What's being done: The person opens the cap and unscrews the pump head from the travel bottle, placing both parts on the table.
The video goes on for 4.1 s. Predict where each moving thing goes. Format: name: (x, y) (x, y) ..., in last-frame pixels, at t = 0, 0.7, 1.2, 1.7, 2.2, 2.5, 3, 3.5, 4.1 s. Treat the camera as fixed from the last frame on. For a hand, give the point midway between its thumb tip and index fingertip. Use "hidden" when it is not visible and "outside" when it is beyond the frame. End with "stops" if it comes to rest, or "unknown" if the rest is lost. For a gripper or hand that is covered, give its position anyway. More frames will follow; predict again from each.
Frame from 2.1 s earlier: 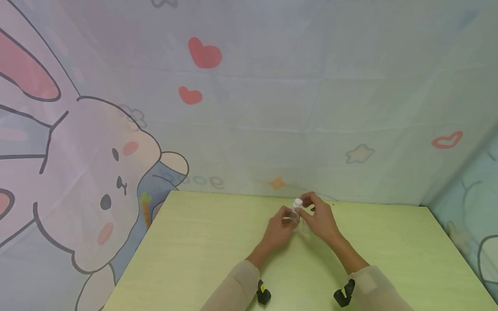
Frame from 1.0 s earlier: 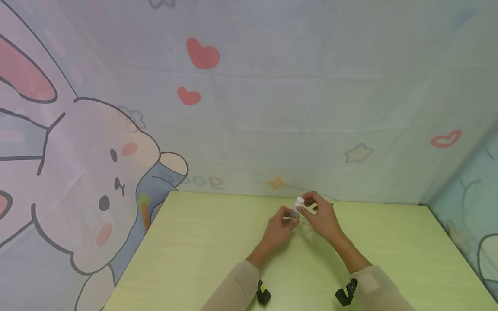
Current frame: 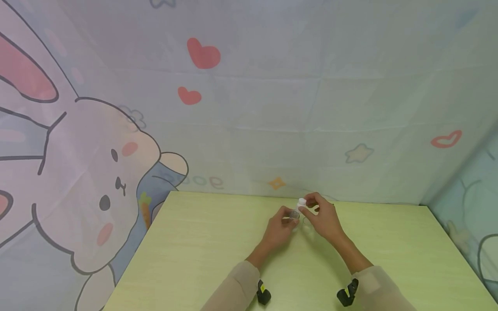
white pump head: (302, 204) (304, 204) (305, 205) (307, 207) (309, 207) (310, 208) (311, 209) stops
right hand: (297, 200) (299, 200) (300, 202) (301, 203) (303, 204) (304, 204) (305, 205) stops

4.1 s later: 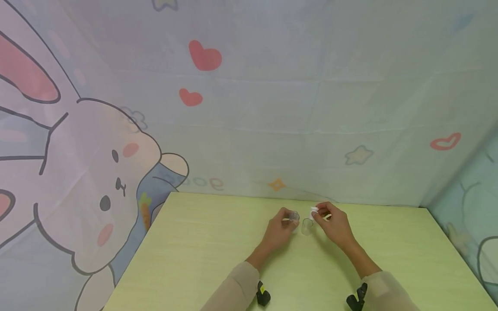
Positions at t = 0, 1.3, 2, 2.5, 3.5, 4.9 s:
white pump head: (314, 212) (317, 215) (318, 218) (319, 219) (319, 223) (318, 225)
right hand: (308, 207) (312, 210) (313, 213) (313, 213) (313, 217) (313, 219)

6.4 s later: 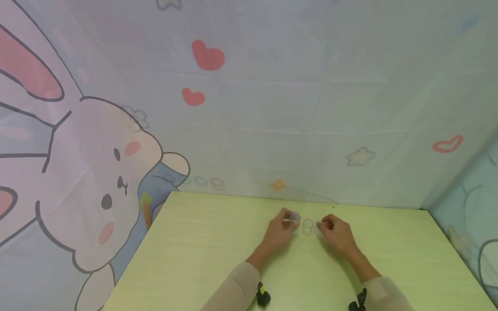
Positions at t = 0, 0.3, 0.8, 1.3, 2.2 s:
right hand: (314, 218) (315, 218) (315, 214) (313, 211) (310, 207)

